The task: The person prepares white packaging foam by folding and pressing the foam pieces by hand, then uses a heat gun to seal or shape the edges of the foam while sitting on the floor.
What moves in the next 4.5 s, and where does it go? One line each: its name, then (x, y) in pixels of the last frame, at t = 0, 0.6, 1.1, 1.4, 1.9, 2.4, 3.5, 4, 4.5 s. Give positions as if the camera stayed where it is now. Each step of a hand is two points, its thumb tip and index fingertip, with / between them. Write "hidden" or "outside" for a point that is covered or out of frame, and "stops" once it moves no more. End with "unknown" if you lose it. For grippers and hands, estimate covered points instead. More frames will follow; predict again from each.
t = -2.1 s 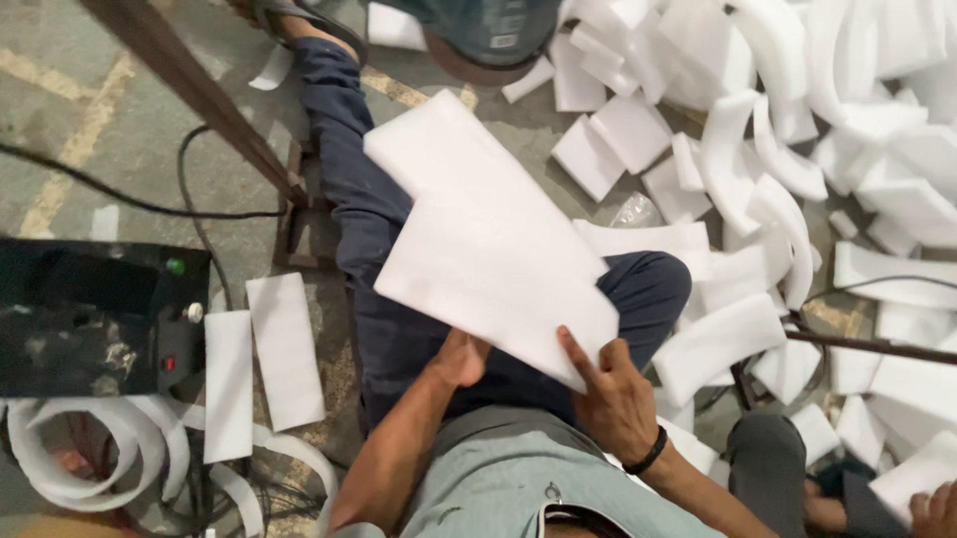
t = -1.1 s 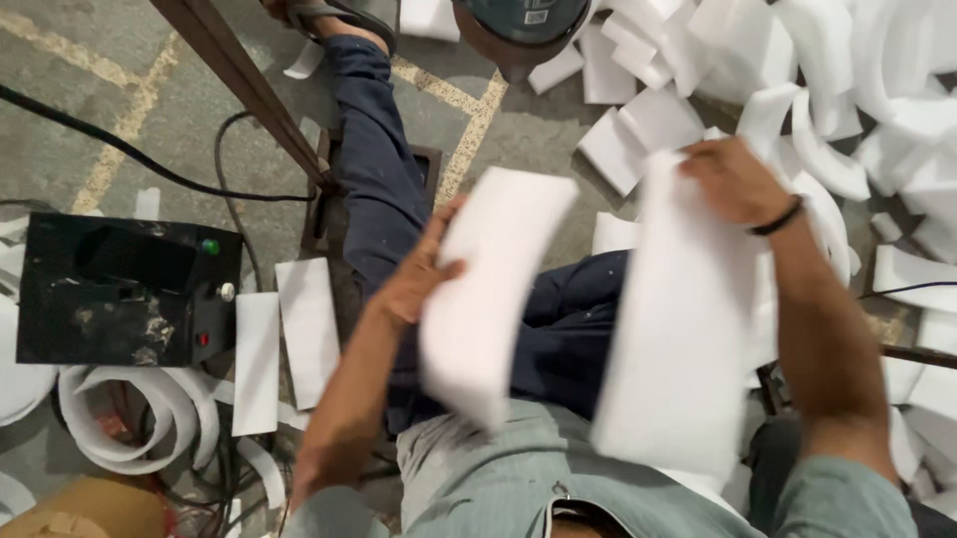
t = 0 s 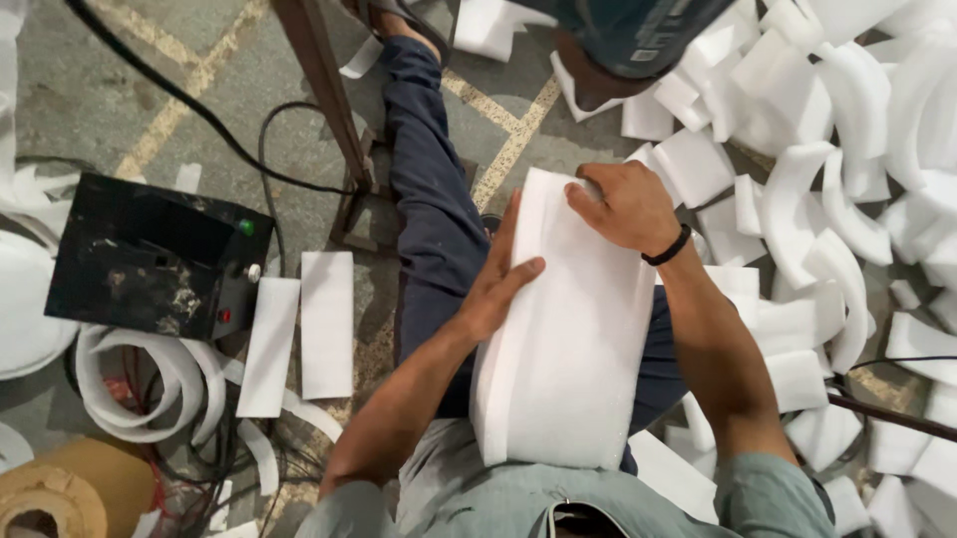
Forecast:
white foam panel with attached side wall: (576, 326) (567, 318) (580, 310) (588, 243) (615, 294) (617, 321) (558, 331) (538, 316) (542, 283)
curved white foam strip: (505, 317) (508, 307) (515, 302) (510, 225) (536, 290) (540, 316) (620, 294) (608, 292) (615, 271)
left hand: (542, 262)/(515, 196) (544, 253)/(513, 187) (500, 212)/(527, 176) (514, 108)/(547, 68) (559, 213)/(556, 160) (585, 252)/(572, 185) (497, 262)/(507, 198) (510, 211)/(534, 151) (520, 187)/(553, 130)
right hand: (572, 190)/(585, 190) (578, 168)/(592, 195) (583, 146)/(592, 170) (599, 75)/(598, 52) (609, 116)/(628, 153) (613, 154)/(635, 187) (604, 218)/(600, 153) (581, 158)/(563, 153) (579, 136)/(561, 120)

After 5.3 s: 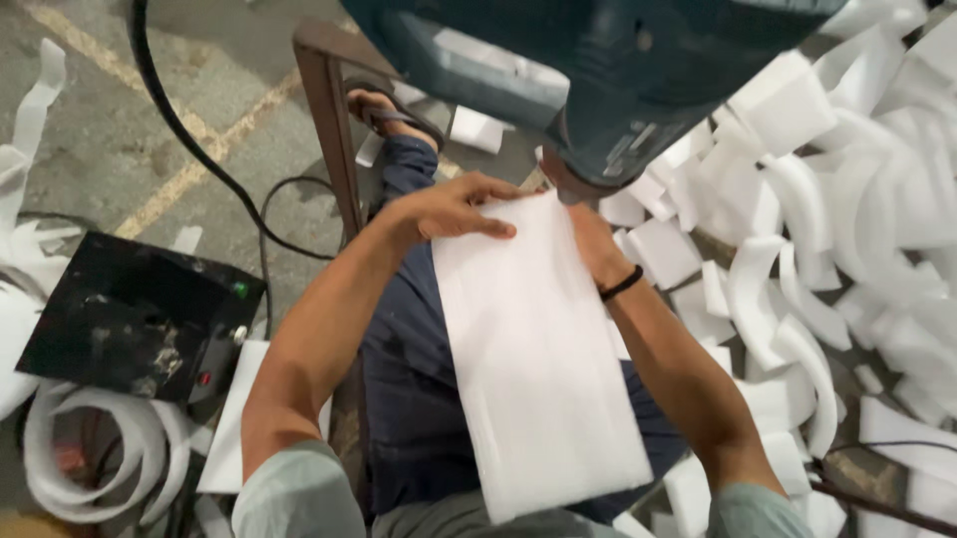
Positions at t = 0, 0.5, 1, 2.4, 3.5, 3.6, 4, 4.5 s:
white foam panel with attached side wall: (535, 356) (523, 395) (521, 274) (543, 349) (544, 257) (545, 235) (516, 255) (553, 299)
curved white foam strip: hidden hidden (586, 278) (474, 326) (453, 243) (445, 228) (427, 256) (481, 313)
left hand: (510, 236)/(532, 201) (501, 253)/(497, 229) (495, 291)/(448, 201) (425, 293)/(483, 279) (459, 261)/(458, 196) (449, 223)/(449, 158) (434, 258)/(409, 191) (492, 330)/(455, 272)
right hand: (577, 178)/(549, 157) (564, 332)/(556, 293) (594, 227)/(567, 206) (631, 344)/(602, 297) (631, 267)/(590, 245) (641, 229)/(594, 206) (605, 239)/(546, 228) (680, 295)/(603, 270)

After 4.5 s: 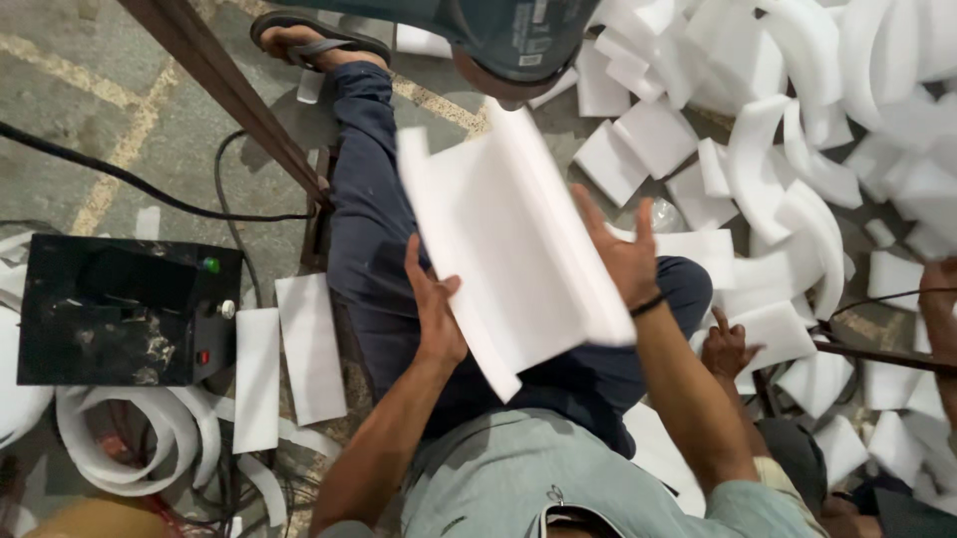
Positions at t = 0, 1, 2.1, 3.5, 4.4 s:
white foam panel with attached side wall: (523, 239) (574, 225) (574, 184) (779, 191) hidden
curved white foam strip: (453, 269) (495, 266) (511, 199) (709, 172) hidden
left hand: (466, 284)/(421, 234) (498, 259)/(482, 220) (513, 195)/(512, 173) (541, 381)/(523, 353) (532, 383)/(522, 345)
right hand: (655, 205)/(574, 197) (613, 302)/(599, 283) (574, 287)/(570, 275) (752, 242)/(735, 235) (642, 276)/(695, 250)

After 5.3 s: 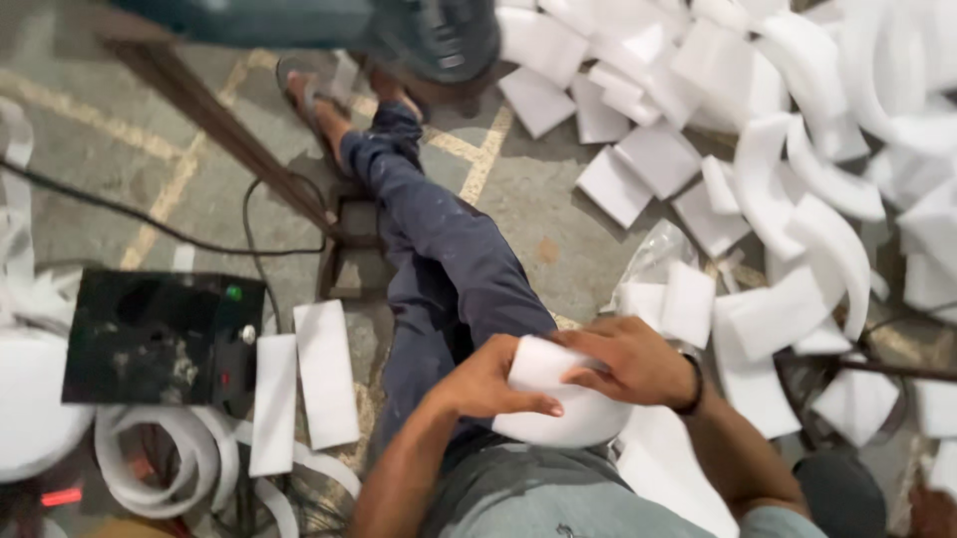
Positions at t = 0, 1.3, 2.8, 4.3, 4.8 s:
curved white foam strip: (556, 396) (506, 303) (518, 317) (543, 321) (542, 306)
flat white foam panel: hidden hidden (431, 357) (450, 304) (445, 277)
left hand: (555, 414)/(566, 375) (462, 273)/(444, 255) (417, 341)/(399, 341) (430, 249)/(387, 208) (430, 235)/(388, 197)
right hand: (573, 374)/(561, 333) (600, 307)/(565, 311) (569, 397)/(556, 336) (485, 205)/(481, 176) (489, 185)/(481, 170)

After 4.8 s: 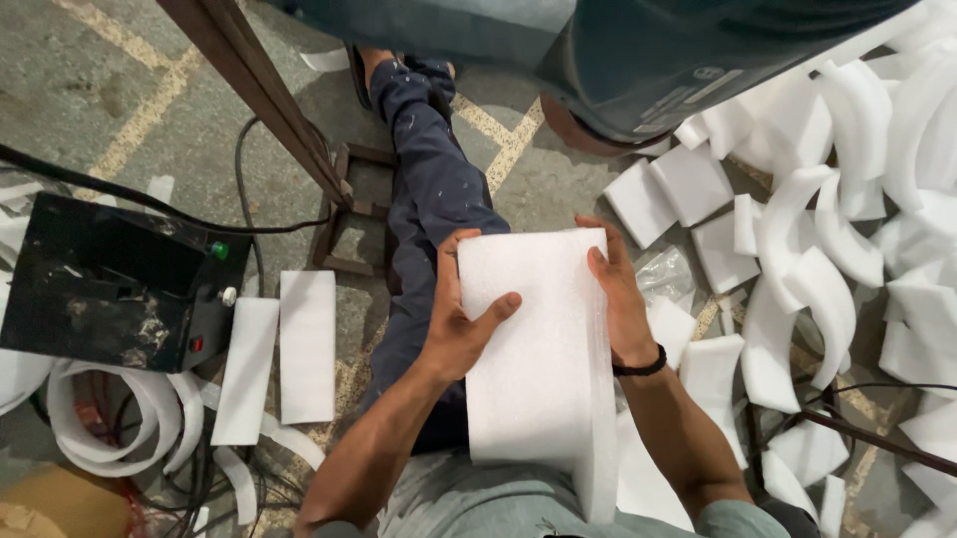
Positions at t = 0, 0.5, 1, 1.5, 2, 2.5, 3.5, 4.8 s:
curved white foam strip: (598, 371) (622, 297) (576, 315) (547, 315) (530, 242) (545, 261) (534, 266) hidden
flat white foam panel: (526, 344) (514, 282) (503, 288) (470, 307) (451, 240) (475, 266) (467, 262) (404, 363)
left hand: (520, 295)/(475, 236) (500, 188)/(471, 134) (493, 222)/(453, 157) (440, 229)/(407, 188) (481, 362)/(458, 308) (485, 357)/(434, 303) (484, 353)/(399, 291) (393, 417)/(340, 345)
right hand: (592, 250)/(578, 223) (597, 124)/(557, 96) (578, 160)/(546, 124) (540, 299)/(537, 228) (553, 323)/(544, 264) (541, 344)/(549, 279) (537, 338)/(542, 280) (603, 438)/(586, 363)

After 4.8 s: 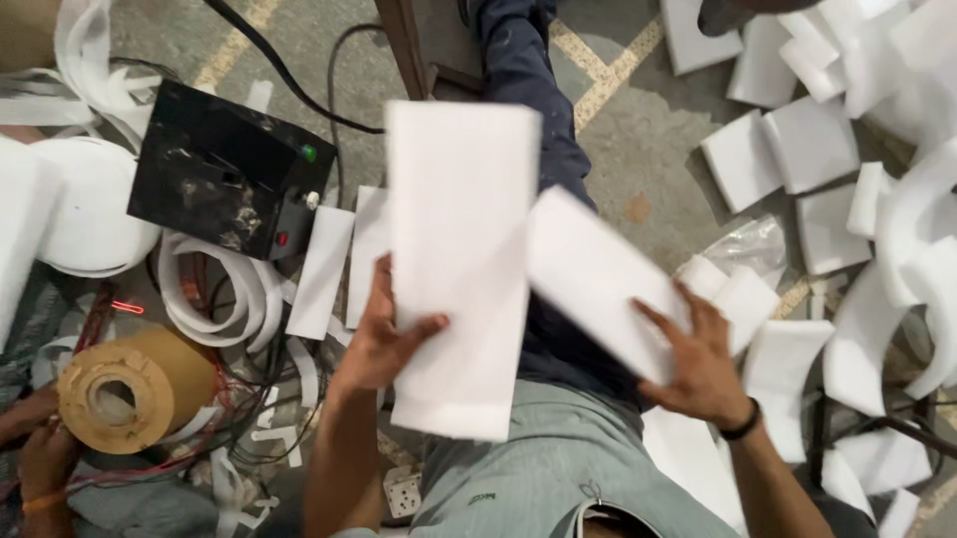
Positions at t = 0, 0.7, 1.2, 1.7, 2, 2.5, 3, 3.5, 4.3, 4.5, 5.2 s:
flat white foam panel: (461, 269) (539, 333) stops
curved white foam strip: (610, 287) (632, 290) (670, 306) (765, 236) (714, 347) (685, 334) (688, 278) (678, 276) (656, 273) (648, 271) (663, 283)
left hand: (446, 313)/(401, 243) (516, 330)/(524, 270) (548, 207)/(552, 237) (716, 340)/(707, 314) (702, 426)/(726, 424) (598, 304)/(607, 272) (680, 370)/(700, 329) (640, 339)/(655, 290) (567, 262)/(551, 217) (564, 271)/(538, 235) (613, 372)/(662, 298)
right hand: (642, 384)/(638, 306) (723, 266)/(755, 228) (743, 299)/(809, 276) (785, 255)/(868, 265) (723, 277)/(714, 248) (738, 338)/(740, 312) (671, 327)/(704, 288) (662, 361)/(706, 311) (719, 342)/(731, 313) (689, 336)/(700, 319) (677, 308)/(695, 254)

